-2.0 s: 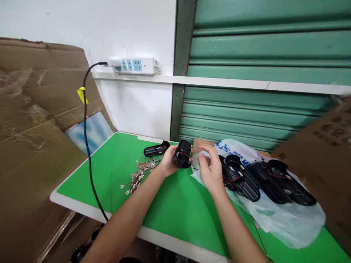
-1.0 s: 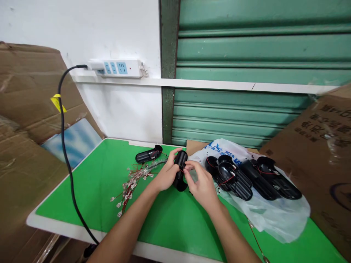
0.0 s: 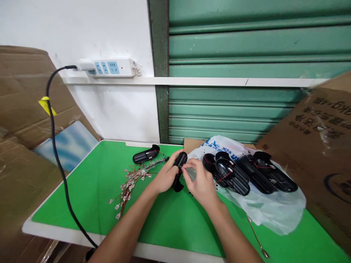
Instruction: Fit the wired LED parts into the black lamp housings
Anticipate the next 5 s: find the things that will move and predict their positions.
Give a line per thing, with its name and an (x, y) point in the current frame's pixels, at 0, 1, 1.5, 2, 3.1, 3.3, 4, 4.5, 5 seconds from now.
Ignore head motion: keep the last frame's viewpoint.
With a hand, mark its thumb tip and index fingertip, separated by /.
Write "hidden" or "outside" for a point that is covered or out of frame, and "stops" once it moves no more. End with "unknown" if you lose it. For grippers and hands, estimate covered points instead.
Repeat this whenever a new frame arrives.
right hand: (185, 169)/(186, 161) (185, 170)/(184, 170) (185, 172)/(183, 176) (183, 168)/(182, 170) (184, 170)/(189, 151) stops

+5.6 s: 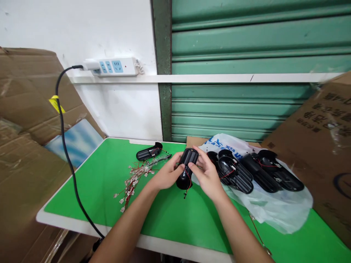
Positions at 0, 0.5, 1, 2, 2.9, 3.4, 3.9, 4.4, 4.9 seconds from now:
black lamp housing: (187, 167) (186, 168) (185, 168) (184, 164) (182, 166) (182, 168) (183, 169) (180, 165) (180, 167)
left hand: (188, 164)/(191, 154) (186, 165)/(191, 155) (184, 167)/(187, 156) (181, 156)/(186, 148) (181, 157)/(186, 152) (180, 158)/(185, 155) (183, 175)/(186, 154) (178, 158)/(185, 150) (178, 159)/(185, 151)
right hand: (188, 162)/(191, 147) (188, 162)/(191, 147) (185, 164)/(188, 149) (188, 165)/(187, 167) (185, 166)/(184, 168) (187, 166)/(187, 169) (187, 167)/(186, 170) (185, 168)/(181, 165) (184, 169)/(182, 170)

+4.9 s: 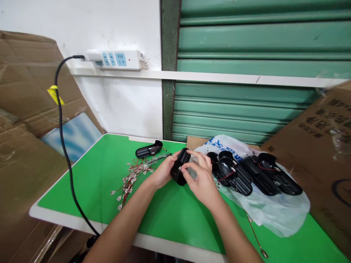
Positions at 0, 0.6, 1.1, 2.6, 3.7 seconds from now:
left hand: (179, 158)/(186, 151) (180, 159)/(189, 151) (186, 170)/(188, 149) (187, 168)/(190, 150) (185, 165)/(189, 152)
right hand: (184, 168)/(182, 169) (186, 166)/(183, 168) (187, 165)/(184, 166) (186, 164)/(187, 168) (193, 163)/(198, 146)

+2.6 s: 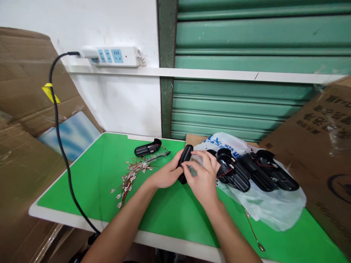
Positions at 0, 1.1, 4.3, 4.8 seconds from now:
black lamp housing: (184, 163) (184, 163) hidden (172, 157)
right hand: (185, 162)/(186, 166) (192, 161)/(197, 144) unknown

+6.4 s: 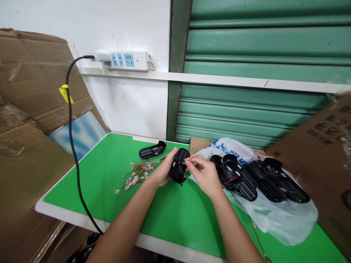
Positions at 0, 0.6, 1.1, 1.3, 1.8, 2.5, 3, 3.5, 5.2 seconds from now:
small LED part with red wire: (183, 166) (183, 166) (183, 167) (184, 166) (184, 172) (183, 173) (184, 173) (182, 171) hidden
left hand: (177, 148)/(191, 153) (178, 148)/(190, 155) (180, 152)/(184, 151) (182, 160)/(182, 150) (187, 167)/(186, 155) (187, 167)/(185, 158) (187, 167)/(186, 157) (182, 156)/(185, 152) unknown
right hand: (186, 161)/(184, 163) (186, 161)/(183, 163) (186, 163)/(184, 165) (185, 163)/(182, 163) (185, 167)/(187, 149) (183, 169)/(187, 154) (184, 169)/(187, 155) (185, 166)/(189, 153) (167, 147)/(169, 145)

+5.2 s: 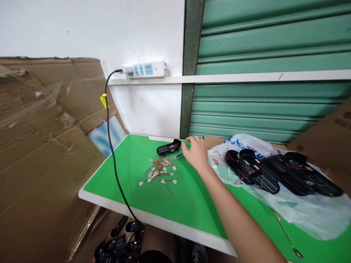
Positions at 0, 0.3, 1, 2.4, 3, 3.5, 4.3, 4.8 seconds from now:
black lamp housing: (168, 148) (171, 145) (198, 164) (203, 156) (199, 154) stops
right hand: (184, 144)/(185, 143) (180, 141)/(181, 142) (207, 145)/(203, 142) (209, 148)/(206, 144) (203, 153)/(200, 147) (204, 154)/(204, 145) (204, 154)/(204, 149) (203, 154)/(201, 154)

